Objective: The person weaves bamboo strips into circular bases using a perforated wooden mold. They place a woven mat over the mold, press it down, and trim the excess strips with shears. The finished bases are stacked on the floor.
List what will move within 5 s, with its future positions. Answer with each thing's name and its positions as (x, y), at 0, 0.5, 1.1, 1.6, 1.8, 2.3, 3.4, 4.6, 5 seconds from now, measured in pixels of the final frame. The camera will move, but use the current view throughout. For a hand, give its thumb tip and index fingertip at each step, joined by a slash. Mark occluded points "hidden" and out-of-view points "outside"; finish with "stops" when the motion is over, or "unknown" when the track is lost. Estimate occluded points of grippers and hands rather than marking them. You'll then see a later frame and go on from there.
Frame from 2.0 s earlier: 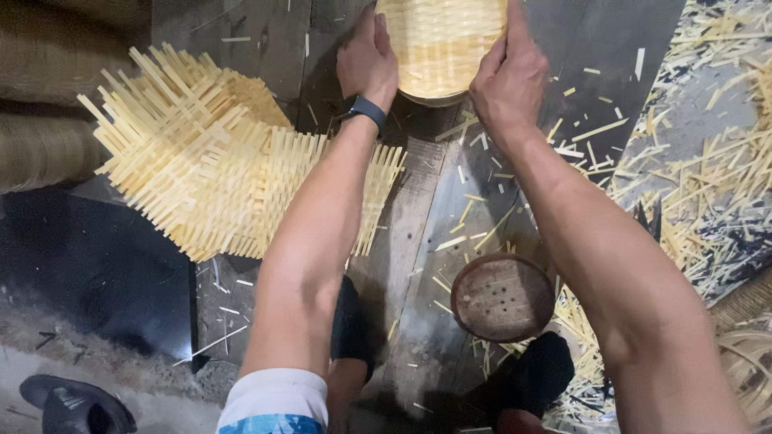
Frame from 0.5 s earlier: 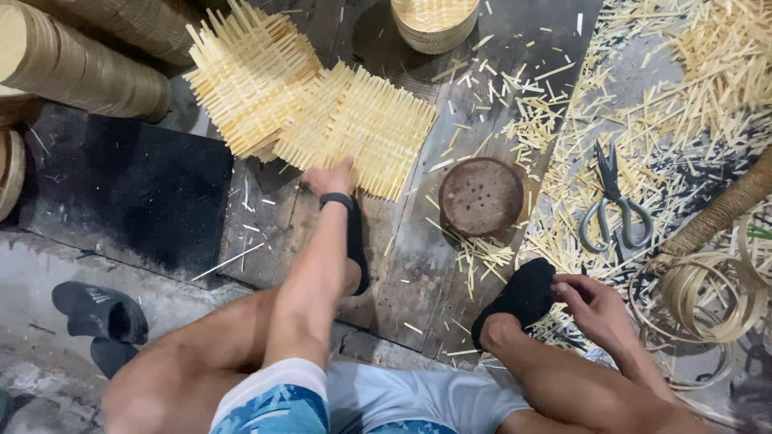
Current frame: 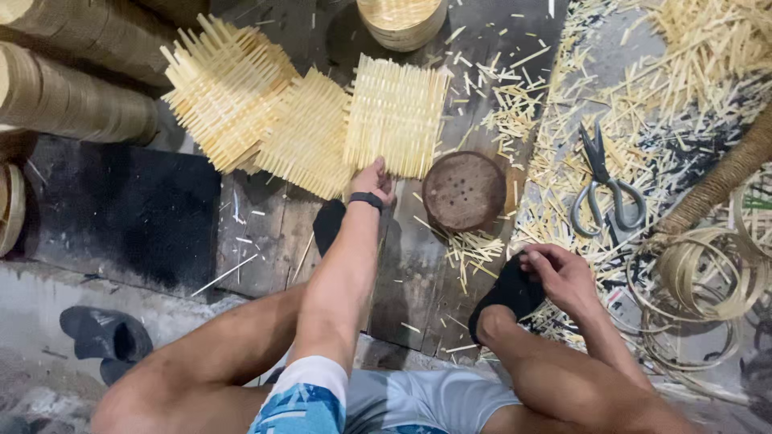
woven bamboo mat: (396, 117) (423, 125) (469, 193) (469, 193) (472, 196) (467, 203) stops
thin bamboo hoop: hidden hidden hidden hidden hidden (739, 253) (499, 249) (467, 201) (466, 200)
left hand: (381, 158)/(385, 160) (375, 152)/(367, 141) (409, 176)/(404, 169) (420, 202)/(415, 193) (419, 205)/(414, 194) (397, 164)/(382, 149) (469, 163)/(483, 196) (426, 188)/(424, 179) (427, 186)/(422, 179)
right hand: (533, 256)/(525, 252) (538, 198)/(535, 180) (503, 204)/(508, 192) (500, 204)/(516, 191) (522, 210)/(538, 197) (737, 223)/(736, 232) (497, 207)/(515, 181) (507, 205)/(514, 201) (508, 206)/(516, 202)

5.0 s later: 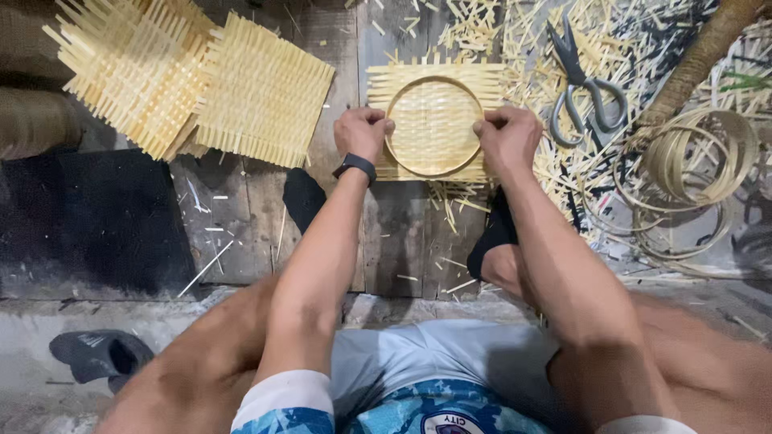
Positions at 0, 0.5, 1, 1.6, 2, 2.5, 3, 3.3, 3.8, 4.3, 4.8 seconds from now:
woven bamboo mat: (434, 122) (434, 122) (434, 122) (442, 127) (439, 117) (437, 122) (440, 129) (427, 135) (440, 137) (446, 131) (464, 117)
left hand: (389, 122)/(382, 115) (388, 129)/(381, 120) (389, 131)/(381, 122) (442, 87)/(438, 83) (433, 78)/(436, 78) (437, 75)/(427, 86) (430, 74)/(413, 59) (389, 121)/(386, 135) (426, 116)/(411, 103) (419, 174)/(430, 161) (363, 149)/(351, 134)
right hand: (479, 121)/(486, 114) (473, 126)/(481, 118) (473, 133)/(483, 126) (433, 178)/(436, 190) (450, 85)/(459, 80) (456, 66)/(459, 88) (436, 63)/(439, 69) (397, 87)/(419, 88) (493, 49)/(503, 46) (562, 150)/(576, 139) (439, 156)/(438, 85)

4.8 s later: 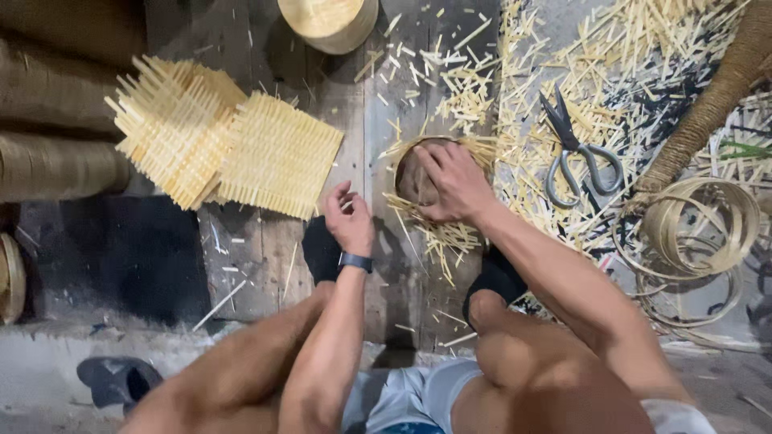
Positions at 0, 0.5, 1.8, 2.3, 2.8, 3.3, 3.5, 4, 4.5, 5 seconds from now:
round perforated wooden mold: (428, 175) (449, 174) (442, 172) (437, 170) (437, 170) (440, 166) (436, 165) (441, 174) (430, 162) (428, 165)
metal shears: (571, 145) (563, 138) (513, 167) (513, 164) (502, 160) (504, 166) (508, 182) (518, 170) (509, 169) (505, 164)
woven bamboo mat: (434, 177) (449, 176) (442, 172) (437, 170) (437, 170) (440, 166) (436, 165) (441, 172) (430, 162) (428, 163)
left hand: (357, 197)/(348, 184) (458, 200)/(419, 164) (440, 199)/(445, 152) (447, 196)/(426, 143) (460, 196)/(444, 142) (454, 197)/(447, 145) (454, 193)/(444, 145) (442, 202)/(462, 160) (456, 187)/(422, 142) (449, 191)/(435, 147)
right hand: (423, 207)/(420, 147) (530, 164)/(559, 145) (527, 179)/(542, 174) (517, 175)/(543, 168) (510, 176)/(541, 159) (504, 185)/(538, 173) (507, 191)/(535, 185) (519, 180)/(542, 179) (518, 184)/(538, 181) (515, 173)/(534, 171)

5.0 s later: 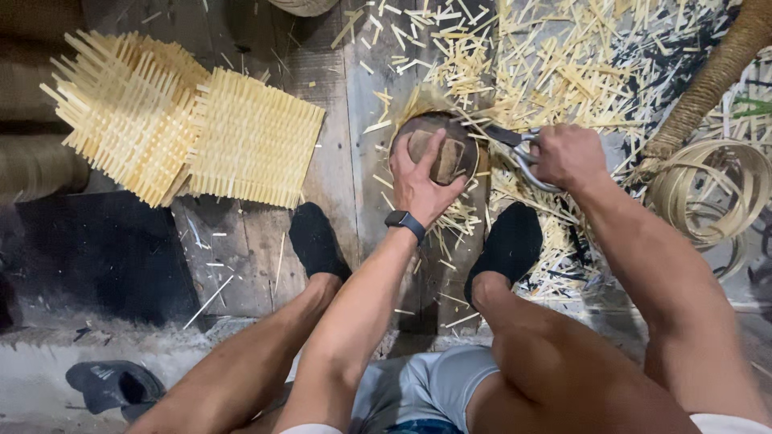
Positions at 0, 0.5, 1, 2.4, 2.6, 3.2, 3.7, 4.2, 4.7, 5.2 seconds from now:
round perforated wooden mold: (434, 152) (438, 152) (444, 151) (457, 175) (457, 174) (450, 175) (451, 164) (469, 169) (542, 144) (561, 156)
metal shears: (515, 140) (517, 137) (514, 133) (579, 110) stops
woven bamboo mat: (434, 149) (438, 149) hidden hidden hidden hidden hidden (456, 154) (418, 160) (410, 84)
thin bamboo hoop: (434, 153) (439, 153) (445, 152) (461, 170) (460, 172) (452, 176) (452, 166) (460, 160) (418, 160) (410, 84)
left hand: (458, 179)/(442, 132) (470, 176)/(436, 123) (464, 184)/(460, 127) (459, 128)/(458, 125) (462, 125)/(461, 124) (416, 163)/(407, 157) (423, 183)/(431, 190) (445, 167)/(438, 155) (376, 131)/(378, 138) (393, 144)/(417, 124)
right hand: (528, 151)/(548, 148) (525, 156)/(550, 137) (516, 155)/(553, 133) (491, 163)/(495, 164) (490, 162)/(496, 166) (491, 181)/(495, 181) (476, 192)/(474, 196) (455, 193)/(491, 159) (529, 169)/(579, 134) (538, 168)/(589, 124)

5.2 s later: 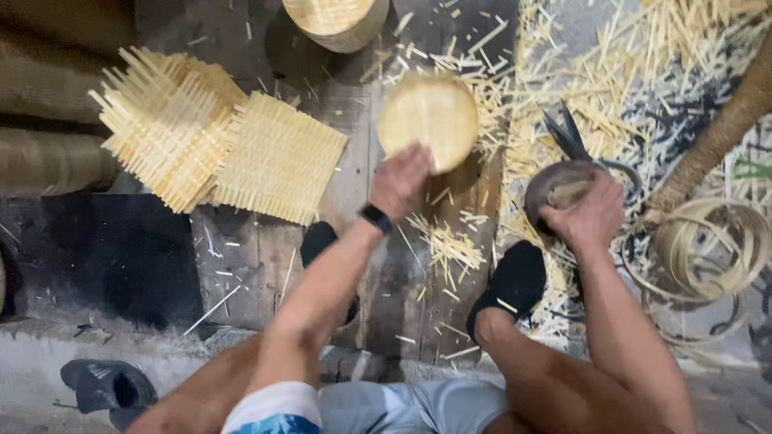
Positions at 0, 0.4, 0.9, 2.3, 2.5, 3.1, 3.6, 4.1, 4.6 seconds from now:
round perforated wooden mold: (564, 199) (560, 192) (560, 193) (437, 170) (437, 170) hidden hidden hidden hidden
woven bamboo mat: (427, 122) outside outside (328, 2) stops
woven bamboo mat: (279, 158) (279, 158) (279, 158) (259, 139) (141, 132) (435, 176) (438, 176) (437, 187) (437, 187)
thin bamboo hoop: (427, 122) outside outside (328, 2) stops
thin bamboo hoop: hidden hidden hidden hidden hidden hidden hidden (748, 266) (546, 253)
left hand: (407, 175)/(431, 158) (334, 30)/(349, 9) (346, 35)/(354, 18) (238, 189)/(229, 198) (165, 183)/(158, 195) (394, 182)/(377, 175) (394, 181)/(377, 172) (369, 159)/(328, 143) (488, 188)/(515, 190)
right hand: (543, 208)/(592, 171) (541, 207)/(592, 168) (542, 205)/(593, 167) (490, 207)/(486, 211) (499, 201)/(495, 204) (480, 186)/(487, 176) (488, 189)/(500, 181) (758, 278)/outside (636, 246)/(658, 224)

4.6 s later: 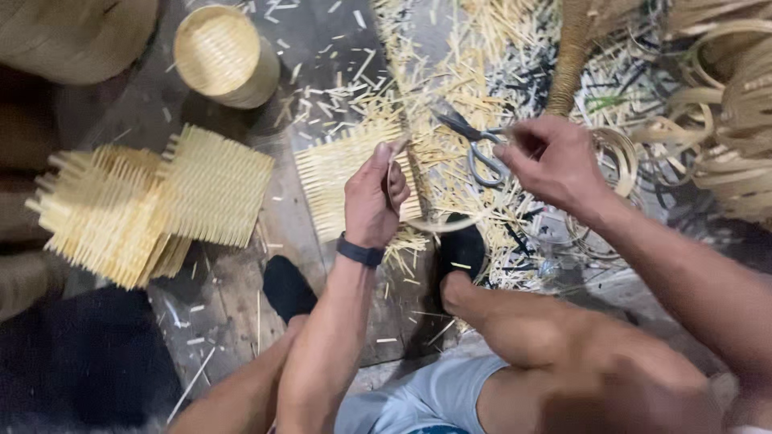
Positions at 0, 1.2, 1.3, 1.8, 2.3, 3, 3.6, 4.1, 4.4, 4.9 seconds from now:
woven bamboo mat: (352, 181) (352, 181) (352, 181) (352, 181) (352, 181) (352, 181) (352, 181) (366, 170) (357, 177) (373, 184)
thin bamboo hoop: (444, 181) (376, 201) (379, 206) (359, 179) (358, 179) (363, 184) (367, 191) (371, 178) (363, 180) (376, 185)
left hand: (380, 146)/(403, 143) (318, 156)/(330, 179) (334, 156)/(334, 181) (306, 161)/(309, 165) (321, 187)/(316, 183) (328, 191)/(322, 191) (332, 170)/(324, 164) (345, 140)/(348, 139) (345, 141)/(351, 141) (357, 146)/(352, 148)
right hand: (497, 147)/(507, 128) (407, 127)/(393, 155) (404, 137)/(398, 169) (401, 161)/(402, 159) (391, 162)/(393, 153) (394, 168)/(398, 160) (396, 173)/(403, 169) (370, 219)/(383, 231) (358, 152)/(359, 141) (393, 118)/(387, 132)

